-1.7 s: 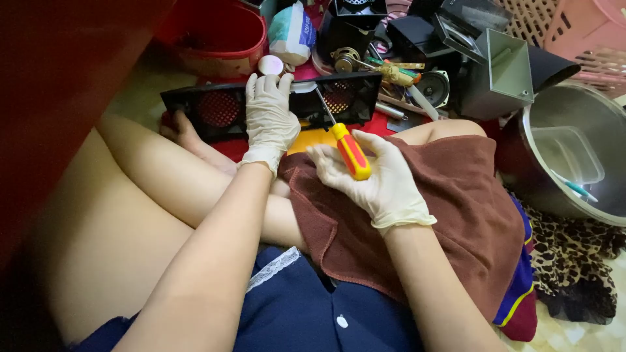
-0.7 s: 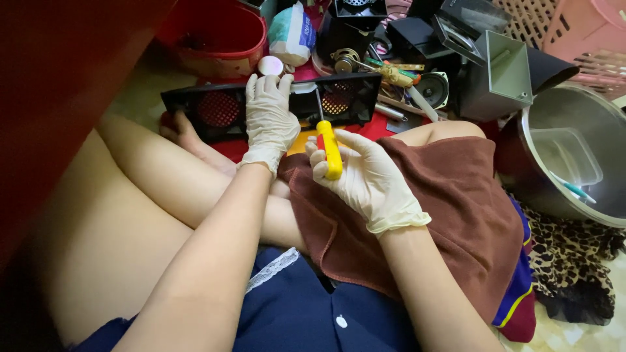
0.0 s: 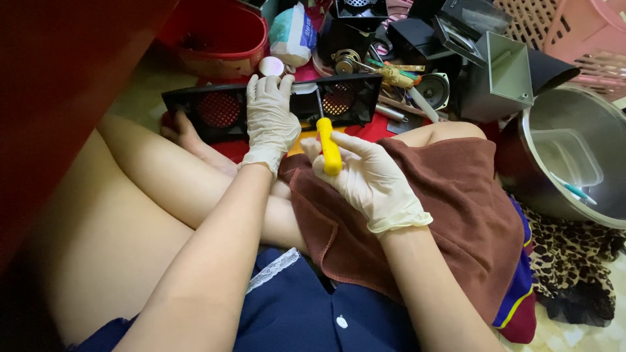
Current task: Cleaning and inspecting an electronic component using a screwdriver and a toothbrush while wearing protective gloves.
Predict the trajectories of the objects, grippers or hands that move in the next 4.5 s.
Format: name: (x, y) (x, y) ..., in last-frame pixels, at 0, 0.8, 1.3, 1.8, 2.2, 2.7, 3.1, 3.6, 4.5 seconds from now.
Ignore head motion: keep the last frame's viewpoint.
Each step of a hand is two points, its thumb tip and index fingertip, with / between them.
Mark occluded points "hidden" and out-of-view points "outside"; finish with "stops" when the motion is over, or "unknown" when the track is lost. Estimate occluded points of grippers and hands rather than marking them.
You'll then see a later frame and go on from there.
yellow and red screwdriver: (326, 133) (337, 133) (345, 132) (335, 132) (325, 140) (332, 138) (328, 138) (341, 138) (333, 136)
right hand: (332, 127)/(317, 132) (336, 132)/(330, 132) (356, 119)/(338, 127) (339, 135)/(330, 134) (327, 144)/(319, 143) (333, 138)/(324, 139) (336, 131)/(323, 141) (336, 134)/(327, 137) (340, 140)/(327, 137)

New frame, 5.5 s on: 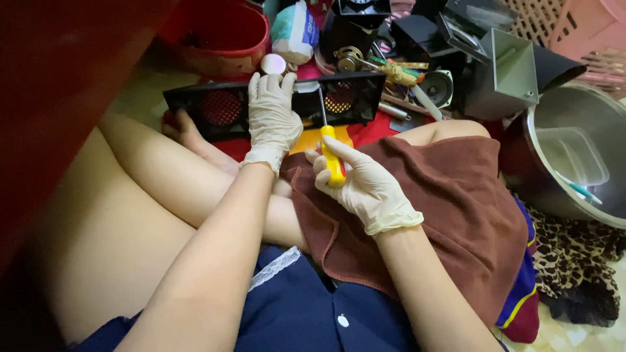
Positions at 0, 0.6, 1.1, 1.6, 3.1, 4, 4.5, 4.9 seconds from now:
yellow and red screwdriver: (329, 139) (334, 138) (335, 140) (343, 141) (357, 150) (350, 149) stops
left hand: (288, 113)/(294, 75) (287, 106)/(291, 71) (289, 105)/(293, 72) (295, 104)/(285, 62) (316, 103)/(316, 102) (307, 95)/(309, 94) stops
right hand: (331, 140)/(323, 142) (335, 139)/(331, 142) (343, 132)/(325, 142) (348, 149)/(335, 146) (364, 154)/(348, 150) (356, 153)/(342, 149) stops

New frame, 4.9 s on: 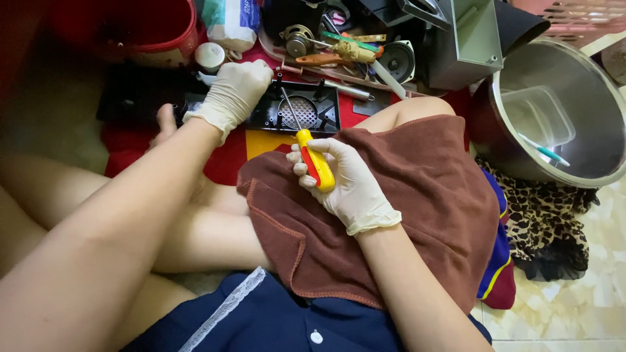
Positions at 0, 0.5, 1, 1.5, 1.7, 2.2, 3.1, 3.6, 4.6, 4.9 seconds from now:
left hand: (260, 77)/(261, 76) (262, 75)/(261, 71) (264, 74)/(266, 64) (264, 80)/(267, 74) (265, 82)/(268, 79) (266, 85)/(266, 86) (261, 86)/(267, 85) (270, 87)/(279, 74) (231, 142)/(239, 62) (230, 138)/(243, 69)
right hand: (315, 145)/(299, 143) (314, 143)/(298, 144) (312, 137)/(301, 140) (313, 136)/(302, 140) (313, 136)/(302, 141) (312, 136)/(301, 141) (312, 133)/(302, 140) (311, 132)/(301, 139) (312, 141)/(295, 143) (310, 142)/(292, 144)

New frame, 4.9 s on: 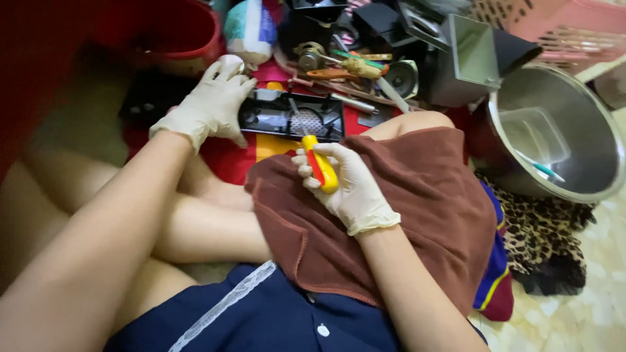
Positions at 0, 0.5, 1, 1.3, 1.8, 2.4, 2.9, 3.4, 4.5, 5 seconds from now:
yellow and red screwdriver: (312, 148) (336, 105) (321, 118) (317, 122) (306, 127) (307, 129) (288, 143) (262, 153) (271, 148) (275, 146)
long black speaker panel: (234, 106) (244, 98) (271, 105) (268, 103) (265, 100) (265, 96) (279, 98) (282, 105) (284, 110) (284, 111)
left hand: (240, 145)/(255, 81) (259, 136)/(261, 74) (286, 141)/(278, 69) (284, 129)/(258, 53) (237, 136)/(213, 63) (232, 136)/(204, 77) (243, 135)/(217, 66) (238, 131)/(222, 77) (225, 106)/(223, 83) (221, 97)/(223, 79)
right hand: (318, 148)/(301, 150) (342, 110)/(330, 111) (327, 124)/(318, 116) (326, 124)/(313, 127) (321, 134)/(294, 130) (318, 132)/(301, 137) (288, 146)/(284, 149) (257, 137)/(246, 150) (268, 133)/(257, 146) (273, 133)/(261, 145)

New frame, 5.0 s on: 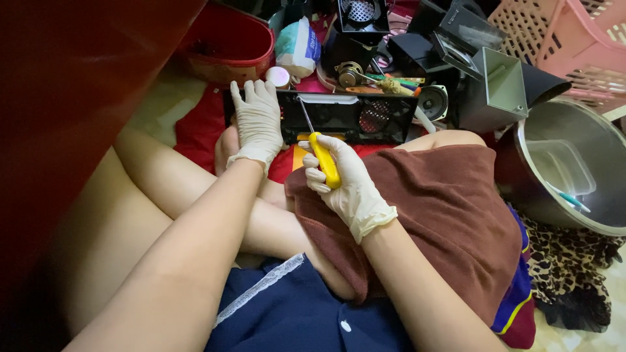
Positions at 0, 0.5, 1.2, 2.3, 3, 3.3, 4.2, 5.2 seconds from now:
yellow and red screwdriver: (317, 144) (322, 142) (325, 133) (315, 128) (311, 120) (303, 110) (313, 125) (306, 112)
long black speaker panel: (319, 117) (320, 119) (314, 110) (305, 113) (309, 109) (308, 112) (306, 111) (308, 106)
left hand: (264, 101)/(268, 86) (261, 105)/(270, 89) (262, 100)/(263, 83) (243, 108)/(247, 86) (254, 107)/(251, 79) (261, 109)/(252, 77) (283, 115)/(255, 78) (303, 85)/(262, 73)
right hand: (318, 131)/(303, 142) (327, 128)/(310, 134) (320, 151)/(320, 125) (329, 144)/(308, 112) (326, 140)/(309, 138) (325, 134)/(312, 117) (344, 130)/(322, 105) (297, 130)/(314, 98)

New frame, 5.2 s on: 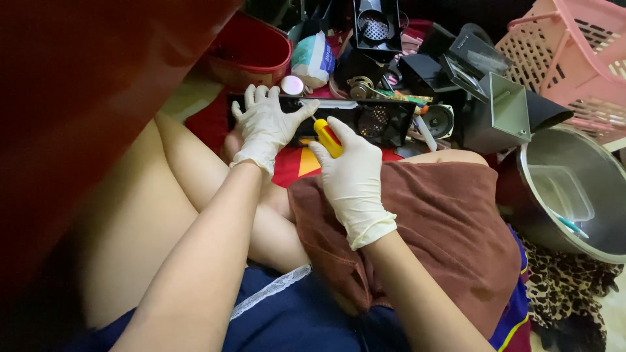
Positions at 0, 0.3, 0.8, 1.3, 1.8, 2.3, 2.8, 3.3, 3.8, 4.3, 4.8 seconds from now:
yellow and red screwdriver: (322, 128) (321, 128) (321, 123) (325, 118) (330, 120) (307, 115) (317, 118) (322, 128) (308, 123) (318, 117) (316, 115)
right hand: (312, 144)/(331, 116) (309, 136)/(337, 140) (314, 140)/(317, 120) (324, 128)/(333, 102) (327, 123)/(342, 114) (312, 137)/(299, 131) (315, 128)/(351, 88) (312, 136)/(327, 125) (289, 152)/(308, 120) (325, 139)/(317, 128) (311, 128)/(325, 90)

